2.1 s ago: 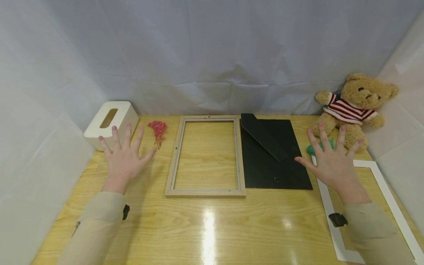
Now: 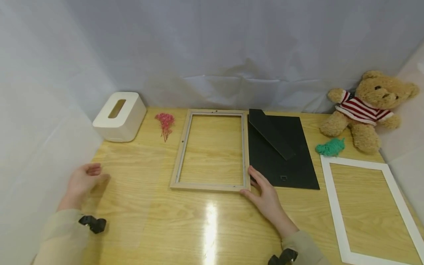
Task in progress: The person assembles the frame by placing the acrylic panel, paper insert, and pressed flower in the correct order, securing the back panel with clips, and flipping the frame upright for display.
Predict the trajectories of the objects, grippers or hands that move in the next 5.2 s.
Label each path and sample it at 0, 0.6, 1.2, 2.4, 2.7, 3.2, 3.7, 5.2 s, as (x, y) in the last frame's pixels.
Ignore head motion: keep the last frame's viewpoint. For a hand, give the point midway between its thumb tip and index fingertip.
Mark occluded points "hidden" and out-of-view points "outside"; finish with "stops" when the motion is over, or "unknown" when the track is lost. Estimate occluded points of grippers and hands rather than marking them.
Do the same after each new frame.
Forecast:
clear acrylic panel: (121, 192) (121, 193) (121, 193) (136, 193) (135, 194) (134, 193) (134, 192) (113, 194)
left hand: (104, 168) (103, 169) (106, 173) (117, 170) (114, 173) (118, 178) (119, 178) (89, 178)

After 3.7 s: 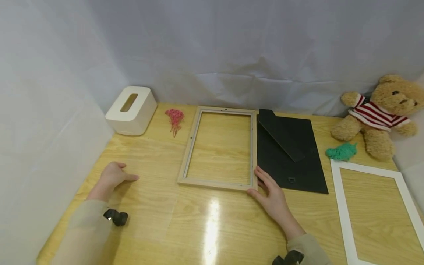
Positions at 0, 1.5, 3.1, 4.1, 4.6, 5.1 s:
clear acrylic panel: (142, 185) (123, 186) (116, 183) (137, 146) (186, 126) (217, 136)
left hand: (129, 171) (101, 169) (85, 165) (100, 135) (154, 119) (185, 121)

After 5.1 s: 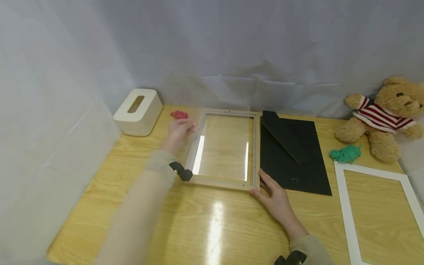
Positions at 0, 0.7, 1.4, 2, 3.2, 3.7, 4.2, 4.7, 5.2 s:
clear acrylic panel: (221, 137) (225, 146) (225, 147) (225, 146) (225, 146) (224, 146) (222, 144) (224, 145) (225, 145)
left hand: (189, 122) (198, 128) (198, 130) (198, 129) (199, 129) (198, 129) (195, 127) (196, 127) (198, 129)

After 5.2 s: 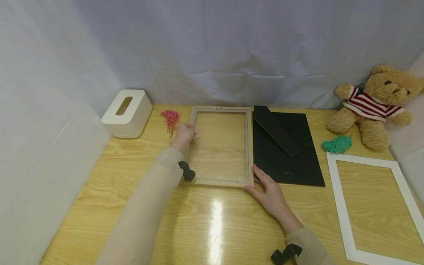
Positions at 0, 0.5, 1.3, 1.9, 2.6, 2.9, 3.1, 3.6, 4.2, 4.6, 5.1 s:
left hand: (190, 128) (188, 128) (171, 142) (172, 157) (180, 163) (182, 166) (182, 167) (182, 164) stops
right hand: (243, 175) (243, 175) (241, 176) (239, 180) (238, 181) (239, 181) (243, 180) (235, 177) (231, 175) (237, 175) (323, 171)

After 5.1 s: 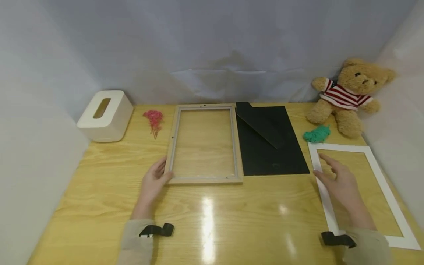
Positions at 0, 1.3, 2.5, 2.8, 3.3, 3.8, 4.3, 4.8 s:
white paper mat insert: (354, 191) (350, 190) (359, 186) (359, 169) (305, 137) (249, 125) (221, 126) (210, 134)
right hand: (307, 160) (369, 185) (390, 175) (392, 164) (331, 135) (274, 120) (243, 120) (233, 126)

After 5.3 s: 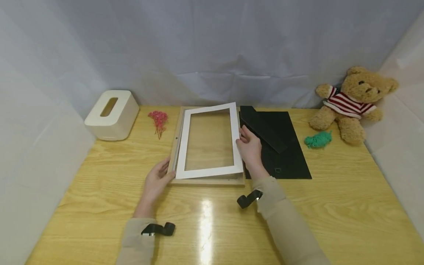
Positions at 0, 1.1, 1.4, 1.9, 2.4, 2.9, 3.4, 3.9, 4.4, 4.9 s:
left hand: (169, 163) (169, 163) (168, 163) (168, 163) (166, 159) (153, 134) (153, 132) (156, 133) (154, 134) (152, 138)
right hand: (234, 132) (232, 139) (234, 140) (236, 151) (235, 166) (233, 175) stops

